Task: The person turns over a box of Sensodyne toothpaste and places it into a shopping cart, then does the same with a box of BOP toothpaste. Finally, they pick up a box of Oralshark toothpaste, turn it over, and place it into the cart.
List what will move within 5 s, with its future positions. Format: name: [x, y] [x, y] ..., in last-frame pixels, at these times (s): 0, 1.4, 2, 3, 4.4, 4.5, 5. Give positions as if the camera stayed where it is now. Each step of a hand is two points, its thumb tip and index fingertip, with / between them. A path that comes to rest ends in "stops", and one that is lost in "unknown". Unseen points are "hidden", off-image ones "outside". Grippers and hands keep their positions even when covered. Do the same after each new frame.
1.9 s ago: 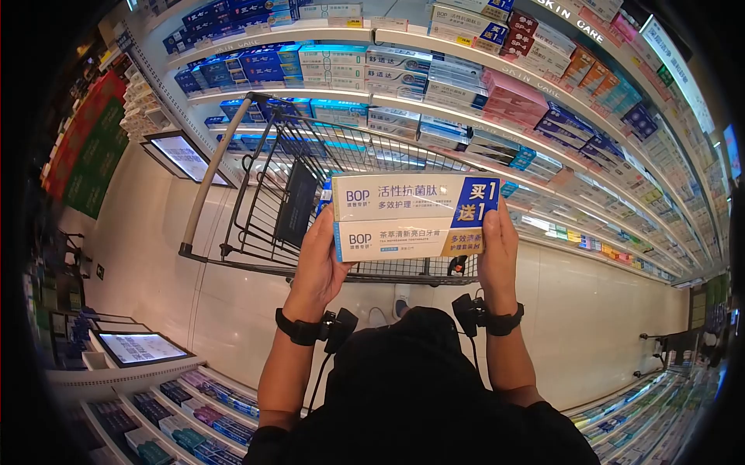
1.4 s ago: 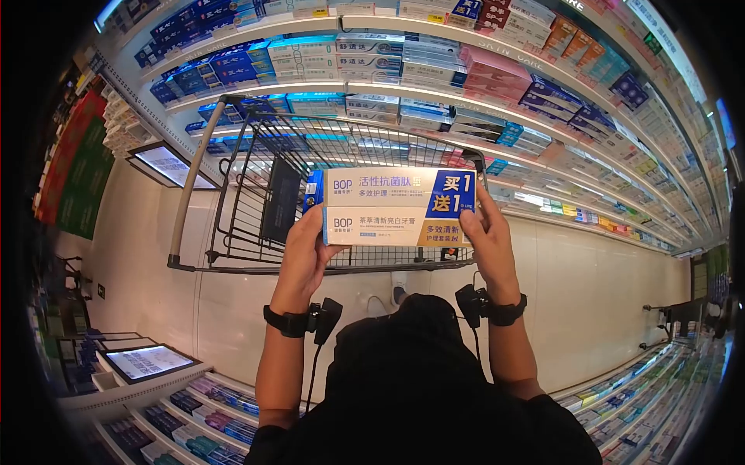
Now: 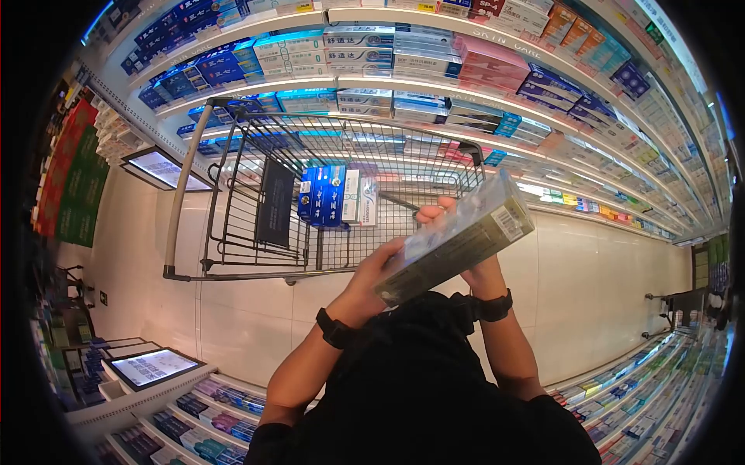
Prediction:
white and blue BOP toothpaste twin pack: [456, 241] [390, 203] [391, 201] [394, 188] stops
left hand: [406, 263]/[411, 240] [368, 254]/[364, 250] [368, 256]/[364, 253] [374, 262]/[363, 257] outside outside outside
right hand: [471, 223]/[442, 196] [393, 205]/[399, 209] [393, 200]/[405, 206] outside outside outside outside

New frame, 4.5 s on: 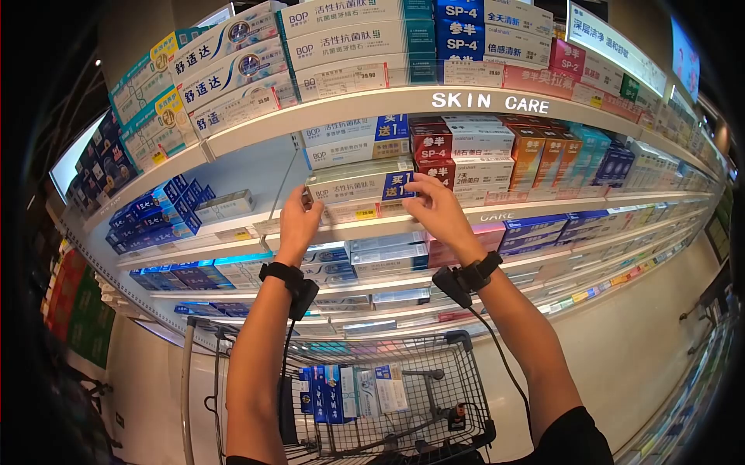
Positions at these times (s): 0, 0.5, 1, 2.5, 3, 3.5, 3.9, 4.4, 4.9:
white and blue BOP toothpaste twin pack: [360, 194] [339, 197] [321, 199] [361, 296] [386, 376] [356, 413] [365, 464] outside outside
left hand: [319, 202]/[307, 187] [304, 205]/[294, 194] [290, 210]/[279, 200] [324, 319]/[313, 298] [340, 399]/[344, 384] [302, 441]/[305, 410] outside/[315, 451] outside outside/[312, 450]
right hand: [405, 202]/[408, 189] [385, 206]/[387, 193] [369, 192]/[380, 173] [423, 297]/[428, 253] [446, 360]/[445, 335] [423, 430]/[416, 407] outside outside outside

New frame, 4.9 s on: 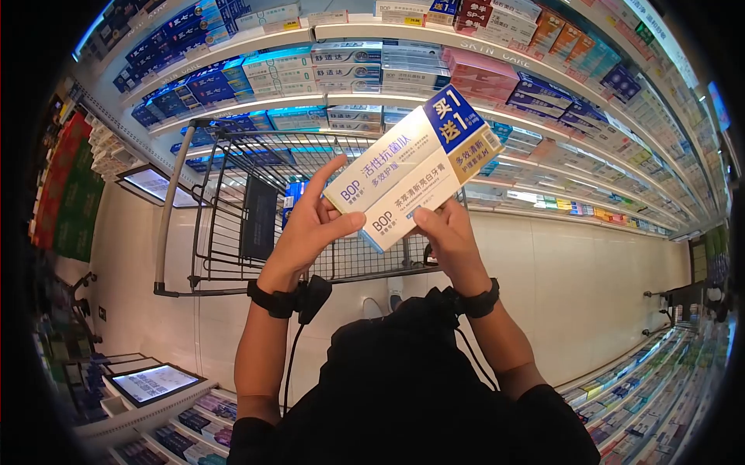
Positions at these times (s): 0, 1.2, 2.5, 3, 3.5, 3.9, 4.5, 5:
white and blue BOP toothpaste twin pack: [413, 167] [387, 198] [381, 204] [386, 215] [396, 218] [408, 221] [410, 221] [401, 223]
left hand: [364, 217]/[344, 161] [321, 196]/[310, 165] [313, 203]/[308, 181] [322, 210]/[315, 186] [333, 210]/[327, 188] [345, 212]/[338, 188] [346, 210]/[344, 191] [337, 216]/[340, 199]
right hand: [419, 211]/[407, 195] [452, 223]/[440, 205] [442, 230]/[436, 211] [451, 214]/[439, 211] [461, 218]/[448, 216] [472, 221]/[458, 220] [474, 222]/[460, 220] [467, 223]/[453, 220]

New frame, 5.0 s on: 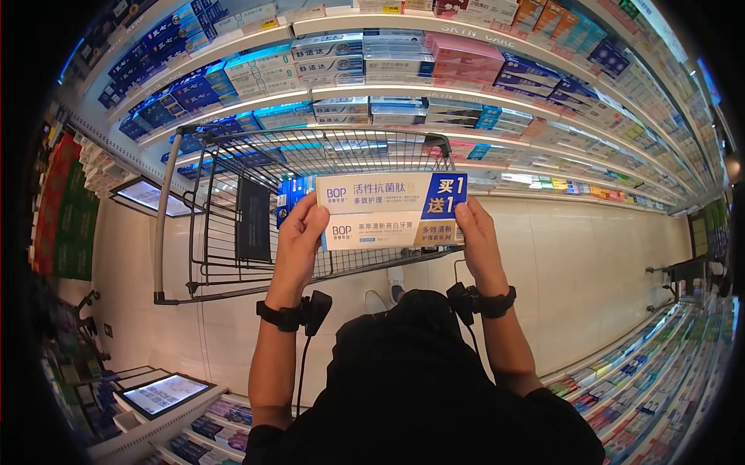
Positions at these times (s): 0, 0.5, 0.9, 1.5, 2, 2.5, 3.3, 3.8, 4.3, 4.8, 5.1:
white and blue BOP toothpaste twin pack: [391, 210] [391, 209] [400, 207] [378, 203] [365, 194] [366, 203] [371, 194] [376, 165] [388, 170] [384, 156] [392, 161]
left hand: [324, 208]/[328, 191] [322, 215]/[323, 192] [339, 223]/[329, 191] [304, 211]/[323, 202] [312, 229]/[295, 180] [318, 228]/[299, 187] [302, 210]/[314, 196] [315, 206]/[331, 193] [347, 196]/[359, 193] [324, 167]/[341, 172] [328, 161]/[342, 162]
right hand: [459, 205]/[445, 204] [460, 200]/[445, 201] [470, 199]/[454, 198] [445, 208]/[438, 194] [437, 213]/[436, 173] [438, 200]/[439, 161] [446, 184]/[440, 168] [456, 177]/[422, 165] [391, 195]/[389, 188] [443, 167]/[449, 117] [441, 162]/[432, 124]

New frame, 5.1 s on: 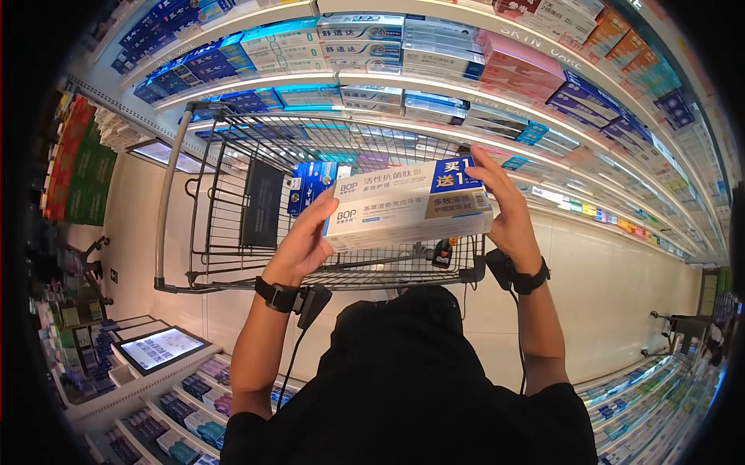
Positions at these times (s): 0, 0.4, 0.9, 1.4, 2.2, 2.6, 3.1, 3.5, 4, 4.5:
white and blue BOP toothpaste twin pack: [407, 205] [406, 243] [403, 278] [394, 299] [392, 296] [390, 302] [386, 296] [386, 279] [380, 279] [367, 293]
left hand: [331, 195]/[351, 188] [304, 228]/[343, 224] [293, 265]/[339, 262] [305, 322]/[306, 244] [314, 310]/[301, 268] [300, 301]/[297, 271] [300, 292]/[290, 296] [293, 280]/[293, 244] [315, 310]/[296, 260] [298, 292]/[275, 262]
right hand: [466, 212]/[466, 170] [464, 252]/[476, 211] [458, 303]/[474, 260] [484, 308]/[502, 262] [463, 321]/[484, 276] [473, 302]/[506, 266] [500, 308]/[479, 254] [476, 299]/[471, 250] [463, 316]/[473, 259] [451, 305]/[461, 258]

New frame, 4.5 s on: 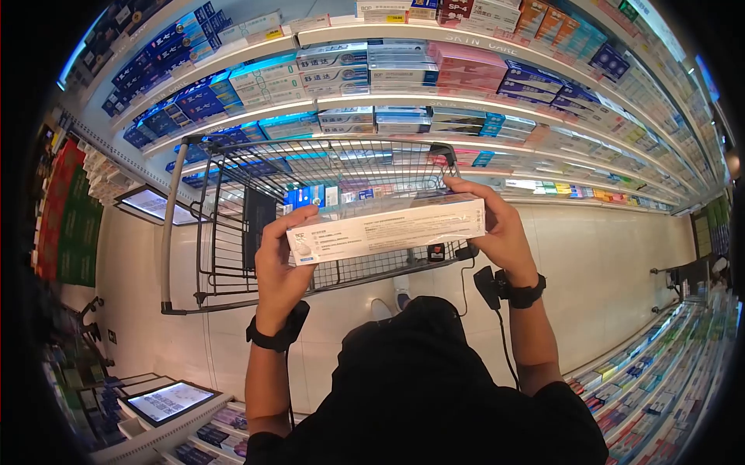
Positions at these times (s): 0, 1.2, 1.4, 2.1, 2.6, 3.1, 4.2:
white and blue BOP toothpaste twin pack: [385, 229] [391, 221] [386, 165] [380, 208] [372, 215] stops
left hand: [322, 249]/[301, 216] [335, 231]/[335, 208] [340, 198]/[339, 184] [370, 280]/[358, 265] [369, 266]/[354, 261] [366, 265]/[356, 267] [369, 269]/[356, 273]
right hand: [456, 226]/[453, 184] [457, 198]/[439, 189] [471, 139]/[437, 141] [389, 214]/[394, 208] [376, 219]/[382, 216] [378, 221]/[388, 219] [439, 236]/[443, 236]

